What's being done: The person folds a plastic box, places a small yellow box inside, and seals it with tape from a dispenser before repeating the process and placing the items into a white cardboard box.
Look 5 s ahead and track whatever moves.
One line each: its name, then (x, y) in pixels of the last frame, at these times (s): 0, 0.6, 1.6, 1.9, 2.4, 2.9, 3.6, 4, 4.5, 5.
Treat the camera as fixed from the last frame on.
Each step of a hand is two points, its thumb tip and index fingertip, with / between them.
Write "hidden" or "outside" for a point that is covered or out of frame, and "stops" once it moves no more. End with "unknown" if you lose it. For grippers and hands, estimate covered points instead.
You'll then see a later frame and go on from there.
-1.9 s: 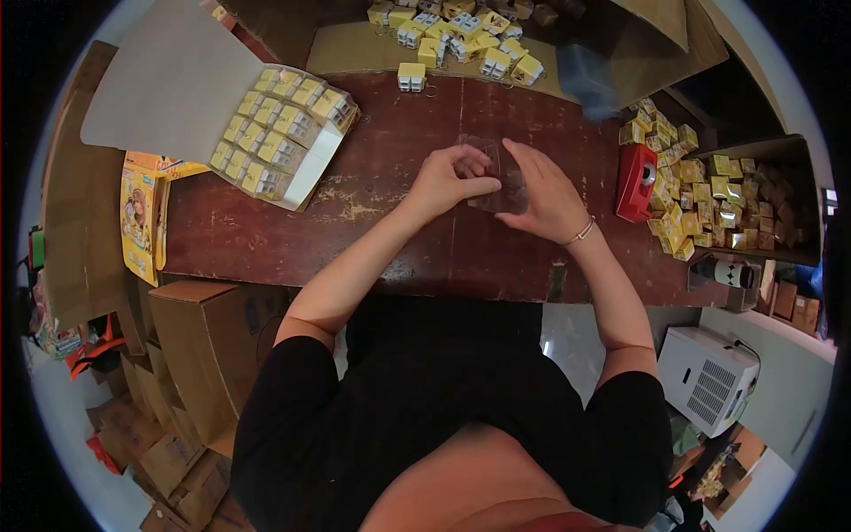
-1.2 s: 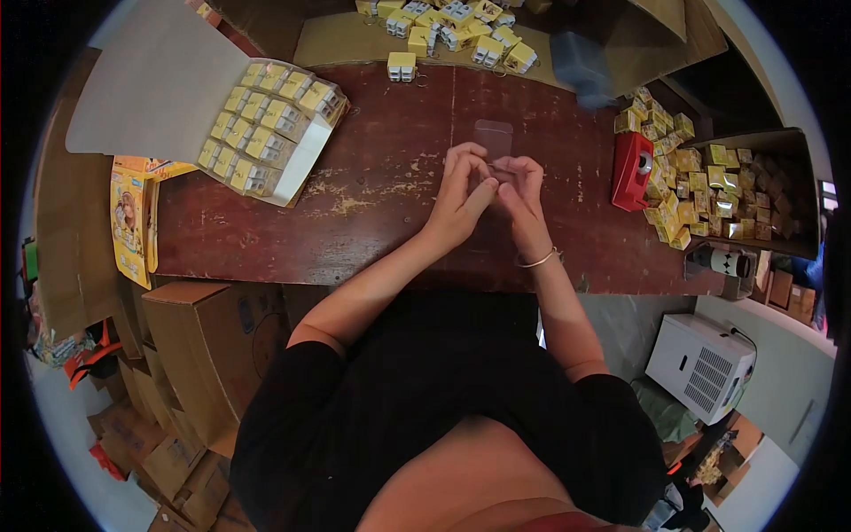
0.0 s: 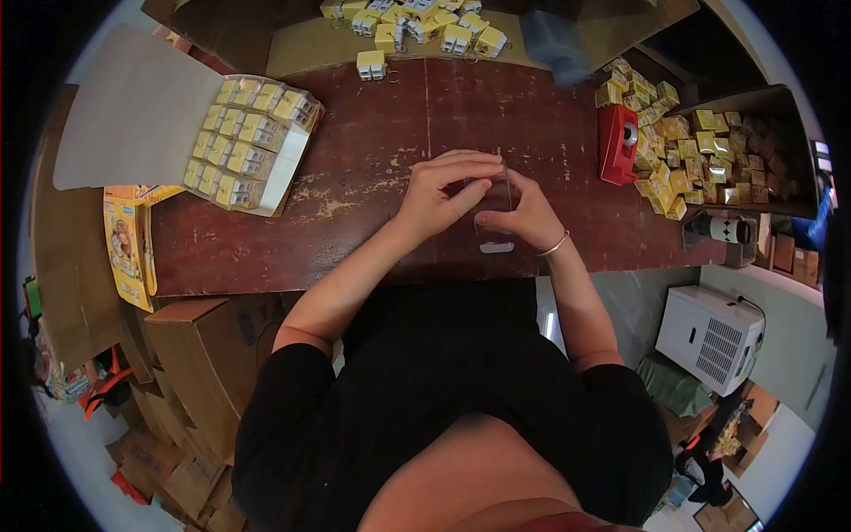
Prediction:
clear plastic box: (495, 206) (529, 173) (472, 149) (481, 170) (453, 168) (414, 168) (353, 207) (373, 178) (398, 174) (456, 175)
small yellow printed box: hidden hidden (659, 85) (558, 105) (478, 104) (437, 141) (353, 220) (373, 197) (393, 195) (446, 192)
yellow and white cube keychain: (371, 65) (371, 65) (371, 65) (371, 65) (371, 65) (371, 65) (371, 77) (460, 128) (487, 126) (464, 167)
left hand: (484, 184)/(496, 169) (517, 165)/(530, 112) (472, 151)/(469, 130) (487, 175)/(476, 145) (460, 187)/(451, 142) (427, 170)/(402, 135) (344, 197)/(356, 178) (353, 163)/(384, 158) (406, 174)/(408, 164) (464, 192)/(454, 158)
right hand: (479, 221)/(477, 181) (542, 189)/(548, 158) (655, 82)/(666, 81) (558, 117)/(565, 73) (489, 129)/(502, 89) (459, 154)/(451, 122) (367, 84)/(359, 64) (456, 127)/(466, 100) (496, 141)/(467, 106) (493, 162)/(466, 139)

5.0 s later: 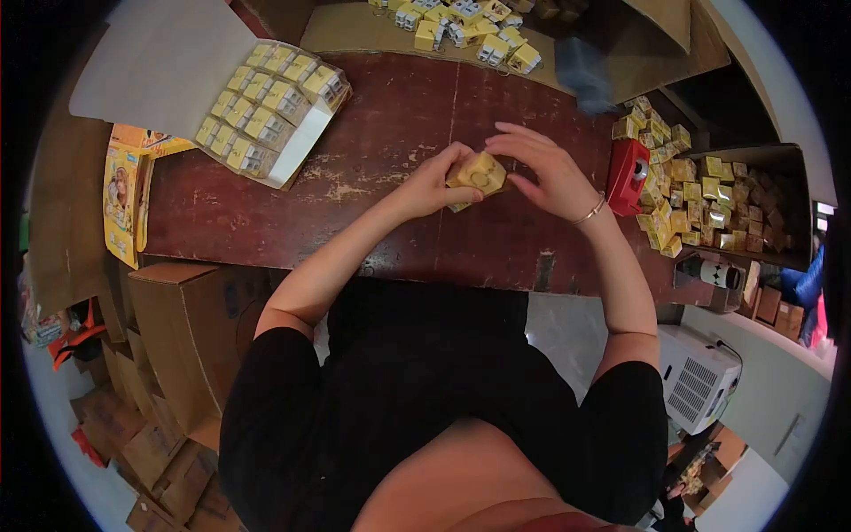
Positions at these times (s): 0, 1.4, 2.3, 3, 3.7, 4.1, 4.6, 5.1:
clear plastic box: (475, 180) (531, 200) (616, 219) (605, 199) (618, 196) (609, 204) (615, 208) (599, 189)
small yellow printed box: (461, 194) hidden hidden hidden (606, 203) (610, 218) (617, 201) (603, 188)
yellow and white cube keychain: (483, 173) (533, 200) (617, 219) (608, 199) (625, 195) (609, 193) (612, 222) (582, 216)
left hand: (479, 197)/(475, 163) (540, 181)/(546, 173) (608, 231)/(628, 207) (596, 210)/(613, 186) (617, 210)/(616, 158) (615, 211)/(615, 193) (617, 228)/(620, 202) (600, 212)/(602, 182)
right hand: (515, 172)/(495, 146) (508, 212)/(547, 169) (635, 201)/(634, 199) (620, 233)/(616, 229) (622, 199)/(634, 189) (645, 215)/(641, 209) (633, 222)/(633, 222) (632, 232)/(630, 232)

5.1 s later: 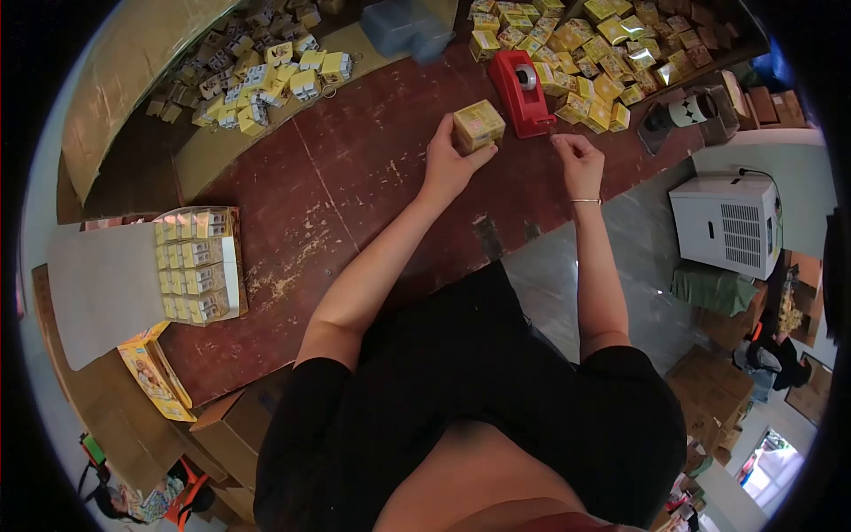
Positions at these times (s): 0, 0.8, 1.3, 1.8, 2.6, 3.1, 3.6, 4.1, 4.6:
clear plastic box: (477, 126) (386, 187) (216, 248) stops
small yellow printed box: (480, 124) (360, 187) hidden hidden hidden hidden hidden hidden hidden
yellow and white cube keychain: (476, 167) (395, 212) (212, 247) stops
clear plastic box: hidden hidden hidden hidden (412, 203) (344, 206) (335, 208) (353, 202) (343, 193)
left hand: (494, 148)/(475, 118) (356, 212)/(360, 192) (214, 268)/(192, 270) (227, 247)/(198, 249) (283, 210)/(275, 203) (291, 198)/(316, 189) (334, 218)/(329, 214) (342, 210)/(324, 188) (353, 217)/(346, 204)
right hand: (552, 138)/(551, 139) (368, 208)/(355, 169) (345, 264)/(312, 247) (379, 19)/(397, 11) (412, 189)/(407, 197) (372, 193)/(367, 190) (369, 233)/(324, 182) (361, 214)/(356, 197) (359, 210)/(353, 200)

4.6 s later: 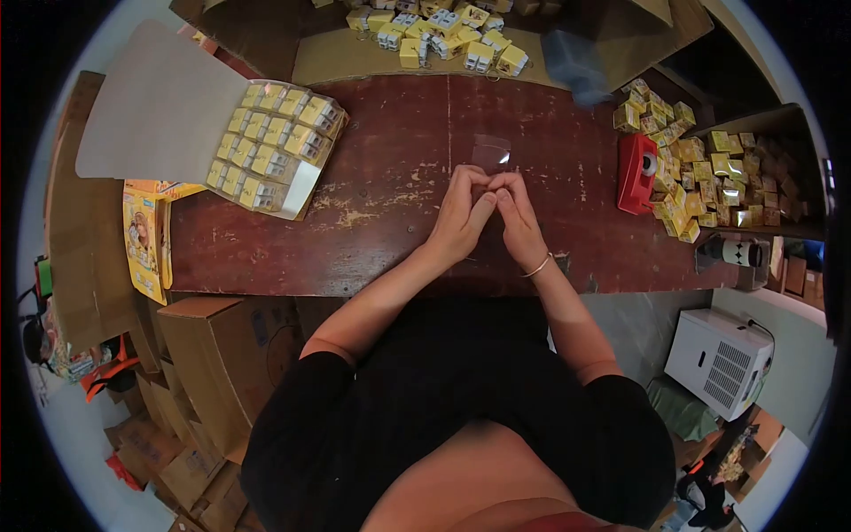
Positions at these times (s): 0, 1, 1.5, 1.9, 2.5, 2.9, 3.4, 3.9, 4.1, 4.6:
clear plastic box: (491, 170) (512, 221) (512, 216) (517, 223) (531, 207) (552, 177) (519, 181) (464, 183) (467, 190) (462, 194)
small yellow printed box: hidden hidden hidden hidden hidden hidden (636, 204) (554, 210) (556, 190) (499, 182)
left hand: (489, 195)/(487, 180) (511, 205)/(521, 187) (513, 191)/(522, 178) (516, 208)/(528, 192) (527, 207)/(540, 178) (559, 190)/(553, 152) (519, 193)/(525, 169) (465, 186)/(471, 164) (470, 194)/(468, 171) (476, 210)/(460, 168)
right hand: (496, 193)/(492, 181) (496, 229)/(501, 197) (496, 230)/(502, 187) (499, 239)/(501, 193) (530, 224)/(534, 184) (605, 207)/(620, 182) (628, 218)/(653, 198) (550, 225)/(569, 184) (548, 206)/(555, 173) (506, 197)/(499, 175)

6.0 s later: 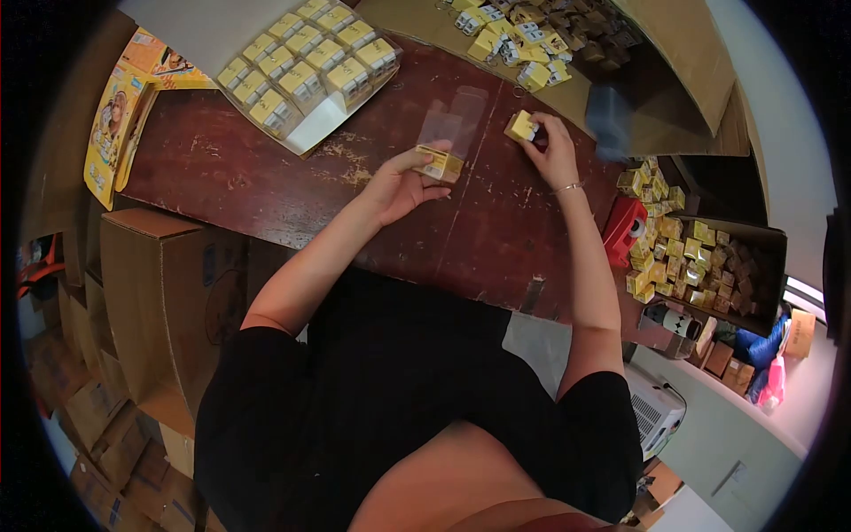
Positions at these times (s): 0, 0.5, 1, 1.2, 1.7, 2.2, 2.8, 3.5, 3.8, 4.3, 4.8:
clear plastic box: (444, 144) (428, 166) (457, 179) (471, 181) (485, 195) (500, 207) (539, 229) (560, 244) (559, 248) (565, 255) (601, 267)
small yellow printed box: (439, 164) (419, 186) (444, 194) (458, 200) hidden hidden hidden hidden hidden hidden hidden
yellow and white cube keychain: (523, 128) (508, 166) (515, 159) (480, 172) (486, 189) (507, 205) (553, 231) (576, 248) (576, 252) (580, 259) (612, 273)
left hand: (425, 141)/(449, 146) (420, 148)/(439, 155) (469, 189)/(462, 171) (477, 197)/(473, 167) (484, 198)/(492, 177) (505, 195)/(509, 176) (555, 211)/(561, 202) (572, 226)/(581, 220) (575, 223)/(582, 216) (567, 251)/(590, 242) (592, 279)/(610, 259)
right hand: (524, 139)/(534, 119) (510, 182)/(499, 145) (540, 171)/(525, 129) (510, 180)/(492, 149) (493, 200)/(493, 210) (473, 217)/(521, 176) (510, 229)/(554, 196) (534, 249)/(574, 214) (531, 252)/(574, 217) (538, 258)/(577, 227) (621, 258)/(621, 254)

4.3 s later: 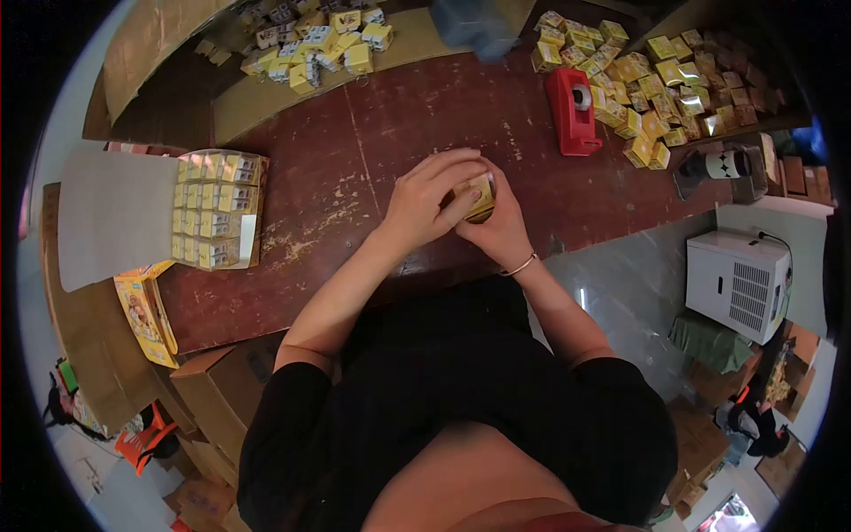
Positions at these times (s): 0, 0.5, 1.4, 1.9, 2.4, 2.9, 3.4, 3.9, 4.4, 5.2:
clear plastic box: (477, 197) (559, 170) (540, 152) (554, 153) (566, 161) (530, 138) (442, 159) (213, 263) stops
small yellow printed box: hidden hidden hidden (536, 146) (567, 149) (533, 136) (445, 152) hidden hidden hidden
yellow and white cube keychain: (479, 194) (563, 170) (545, 150) (569, 161) (565, 176) (454, 193) (316, 227) (211, 264) (223, 257) (217, 262)
left hand: (475, 192)/(484, 166) (557, 189)/(563, 153) (533, 163)/(541, 129) (545, 170)/(538, 126) (575, 167)/(572, 144) (534, 158)/(528, 124) (456, 187)/(438, 150) (226, 265)/(200, 259) (236, 264)/(211, 253) (364, 149)/(382, 145)
right hand: (453, 218)/(478, 157) (593, 139)/(592, 136) (548, 168)/(544, 166) (554, 169)/(560, 146) (597, 144)/(597, 142) (563, 163)/(559, 159) (447, 163)/(450, 132) (341, 274)/(313, 251) (523, 20)/(532, 26) (420, 153)/(423, 148)

